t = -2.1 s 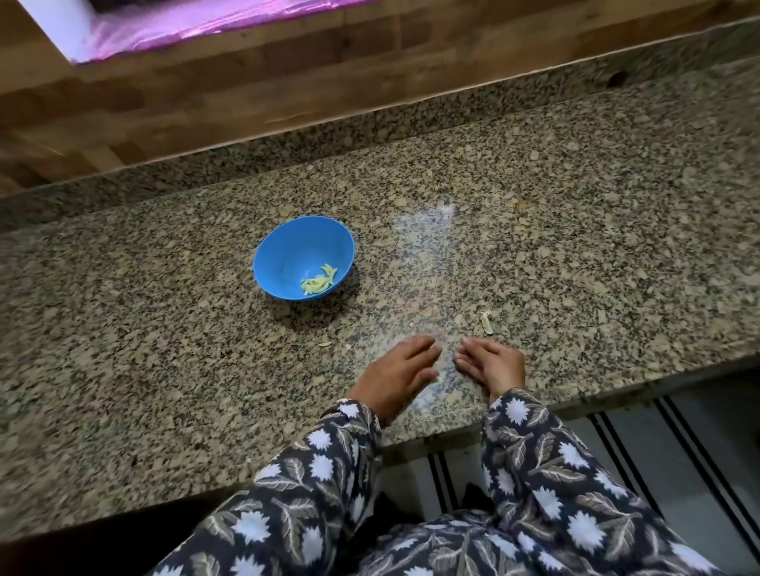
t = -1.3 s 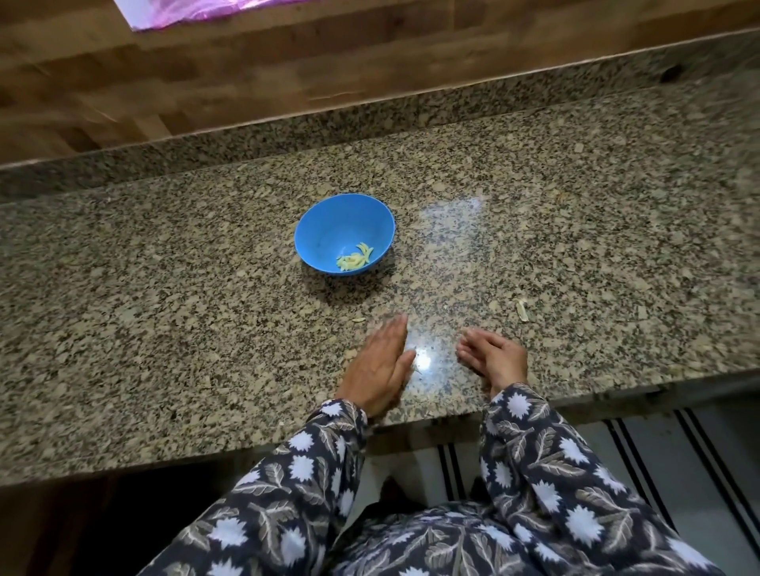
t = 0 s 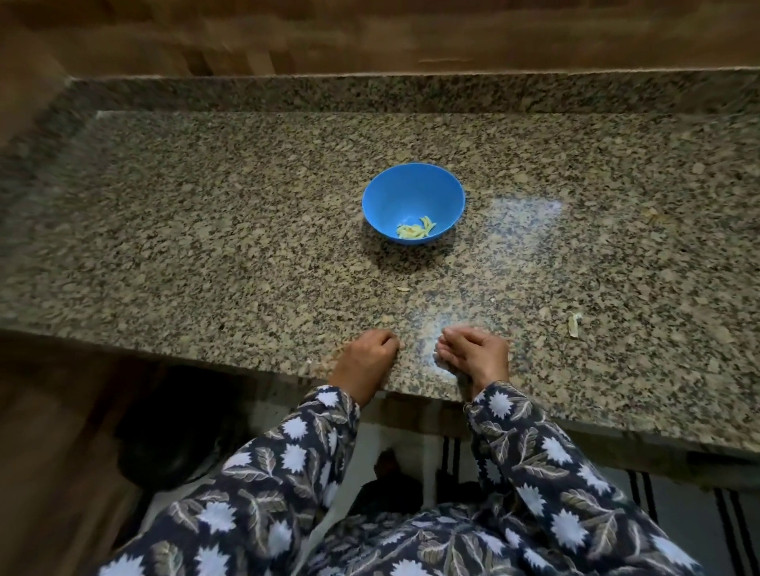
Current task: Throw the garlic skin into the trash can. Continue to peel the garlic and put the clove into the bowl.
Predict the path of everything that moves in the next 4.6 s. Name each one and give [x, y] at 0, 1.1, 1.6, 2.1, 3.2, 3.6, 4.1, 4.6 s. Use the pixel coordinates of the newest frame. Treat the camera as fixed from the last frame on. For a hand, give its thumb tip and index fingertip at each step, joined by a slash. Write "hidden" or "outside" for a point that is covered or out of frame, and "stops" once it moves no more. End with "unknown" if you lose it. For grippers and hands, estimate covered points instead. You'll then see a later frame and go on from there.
slim garlic clove: [404, 289] hidden hidden hidden hidden hidden hidden [421, 215]
papery garlic skin: [446, 334] [86, 426] [103, 430] [141, 445] hidden hidden hidden hidden
left hand: [392, 351]/[398, 338] outside [48, 473]/[67, 467] [136, 455]/[140, 453] [32, 425]/[26, 416] [246, 325]/[244, 315] [413, 285]/[415, 279] [420, 212]/[417, 205]
right hand: [443, 331]/[443, 333] [89, 428]/[80, 431] [99, 425]/[110, 426] [150, 428]/[157, 430] [51, 404]/[45, 402] [283, 318]/[284, 307] [558, 306]/[558, 292] [563, 315]/[570, 308]

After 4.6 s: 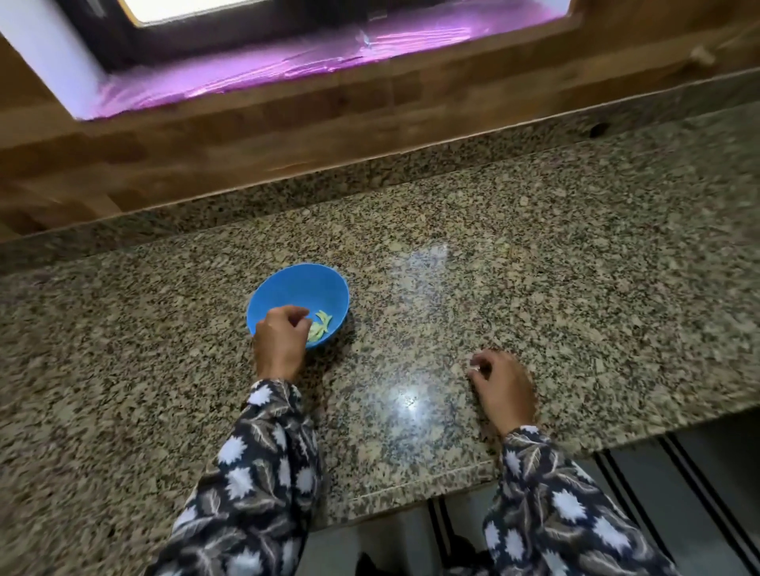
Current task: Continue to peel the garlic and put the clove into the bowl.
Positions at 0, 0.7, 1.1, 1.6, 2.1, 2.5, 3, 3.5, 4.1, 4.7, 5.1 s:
small garlic bulb piece: [475, 369] [367, 404] [362, 410] [362, 410] [414, 396] [453, 385] stops
left hand: [308, 316]/[304, 308] [363, 403]/[366, 396] [362, 415]/[363, 403] [349, 403]/[360, 405] [333, 404]/[335, 403] [353, 395]/[352, 388] [344, 410]/[350, 417] [342, 396]/[341, 394] [345, 393]/[350, 395] [347, 406]/[345, 394] [352, 406]/[351, 390]
right hand: [470, 368]/[473, 357] [371, 388]/[370, 387] [365, 407]/[363, 403] [371, 401]/[367, 397] [433, 372]/[437, 348] [351, 395]/[344, 386] [352, 409]/[349, 405] [353, 393]/[348, 405] [358, 389]/[354, 385] [363, 398]/[363, 408] [357, 401]/[357, 406]

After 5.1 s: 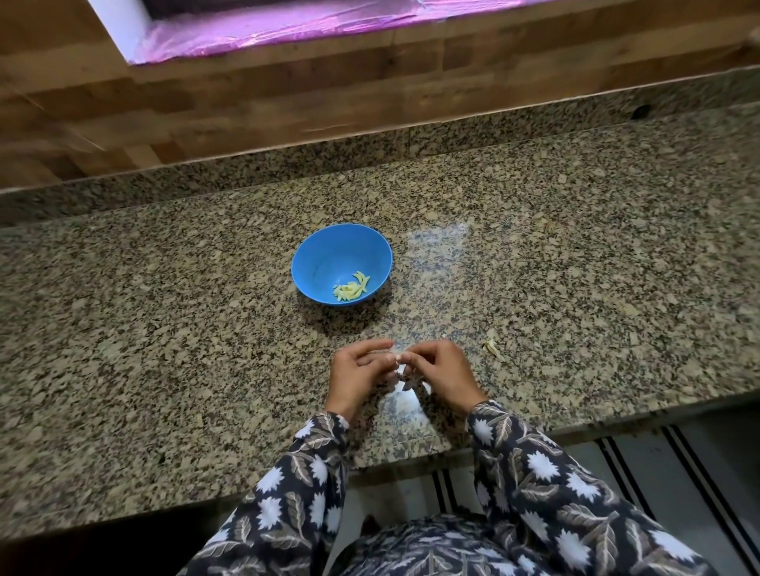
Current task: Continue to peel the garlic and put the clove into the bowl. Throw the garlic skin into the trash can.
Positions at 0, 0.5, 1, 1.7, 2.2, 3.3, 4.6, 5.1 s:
slim garlic clove: [397, 359] hidden hidden [350, 372] hidden [319, 378] hidden hidden
papery garlic skin: [404, 371] [411, 370] [436, 366] [427, 365] [431, 368] [463, 362] outside outside
left hand: [395, 359]/[392, 345] [354, 362]/[343, 343] [390, 339]/[370, 316] [349, 367]/[339, 356] [309, 366]/[306, 363] [438, 406]/[446, 380] outside outside
right hand: [400, 355]/[398, 360] [409, 359]/[409, 366] [437, 360]/[432, 364] [428, 358]/[424, 360] [432, 362]/[427, 364] [465, 360]/[462, 360] outside outside

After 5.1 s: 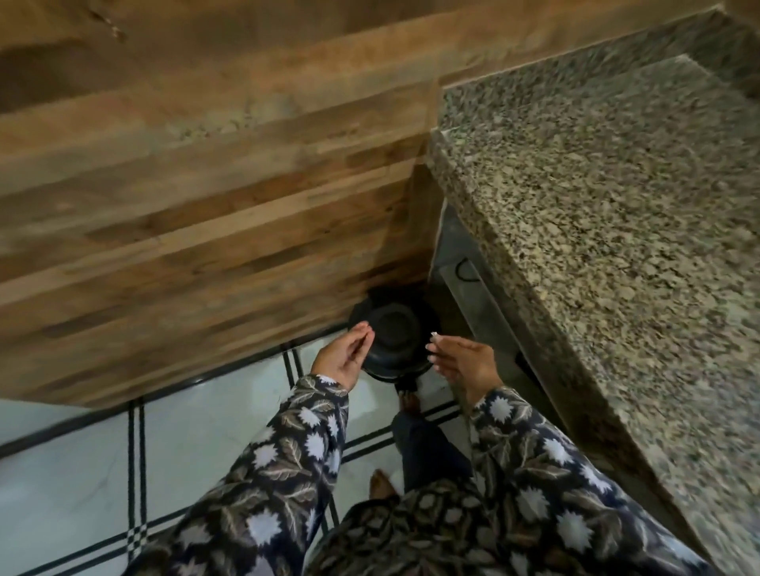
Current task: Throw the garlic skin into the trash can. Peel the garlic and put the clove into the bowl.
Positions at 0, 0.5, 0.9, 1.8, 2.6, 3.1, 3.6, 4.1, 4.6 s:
papery garlic skin: [433, 336] [404, 333] hidden hidden hidden hidden hidden hidden hidden
left hand: [368, 330]/[371, 324] [373, 345]/[378, 347] [378, 338]/[380, 336] [676, 408]/[700, 393] outside outside outside outside outside
right hand: [436, 339]/[430, 341] [409, 340]/[401, 339] [401, 333]/[398, 335] outside outside outside outside outside outside

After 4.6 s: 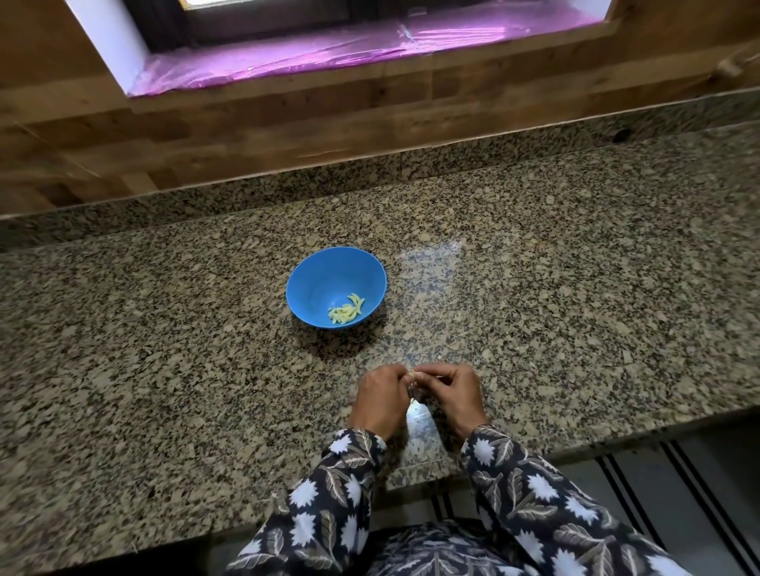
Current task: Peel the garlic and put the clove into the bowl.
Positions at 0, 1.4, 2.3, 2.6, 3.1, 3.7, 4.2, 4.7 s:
small garlic bulb piece: [411, 378] [415, 371] [486, 349] stops
left hand: [406, 371]/[411, 375] [422, 382]/[418, 362] [394, 372]/[397, 366] [386, 374]/[385, 371] [388, 370]/[390, 370] [397, 373]/[394, 376] [393, 384]/[398, 390] [389, 368]/[394, 366]
right hand: [414, 378]/[414, 368] [425, 370]/[423, 366] [492, 344]/[497, 333] [436, 367]/[435, 344] [409, 389]/[408, 359] [399, 379]/[395, 373] [398, 382]/[394, 373] [401, 370]/[397, 369]

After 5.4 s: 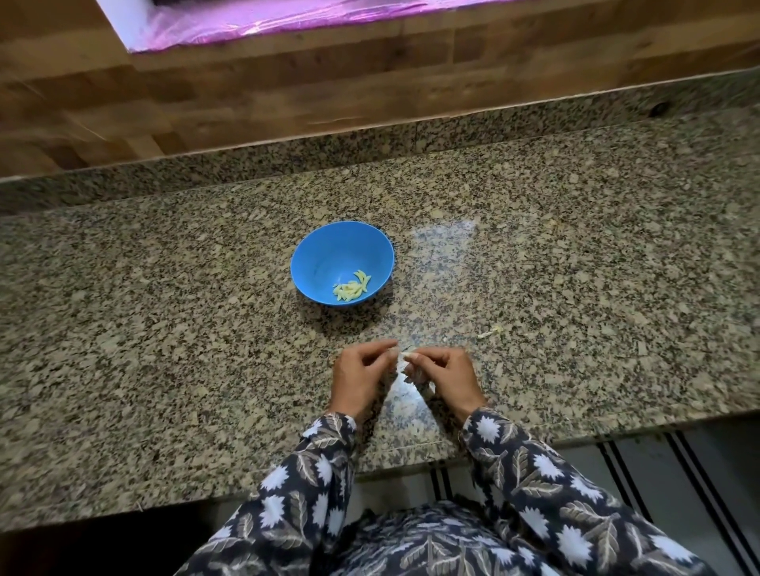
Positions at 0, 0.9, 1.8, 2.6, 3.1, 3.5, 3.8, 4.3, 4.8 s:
slim garlic clove: [405, 354] [405, 359] [407, 360] [409, 354] [406, 360] [319, 358] [320, 359] [323, 361] [327, 364]
papery garlic skin: hidden hidden hidden hidden [414, 366] [430, 360] [458, 358] [480, 365] [447, 369]
left hand: [397, 355]/[396, 341] [399, 360]/[386, 341] [402, 358]/[400, 351] [403, 360]/[405, 356] [401, 362]/[404, 357] [315, 360]/[312, 349] [405, 378]/[379, 342] [457, 385]/[464, 358] [372, 412]/[386, 388]
right hand: [407, 356]/[401, 357] [410, 362]/[411, 369] [414, 358]/[408, 340] [424, 358]/[413, 351] [419, 366]/[414, 362] [434, 361]/[430, 352] [460, 360]/[458, 351] [481, 369]/[481, 364] [450, 368]/[446, 366]

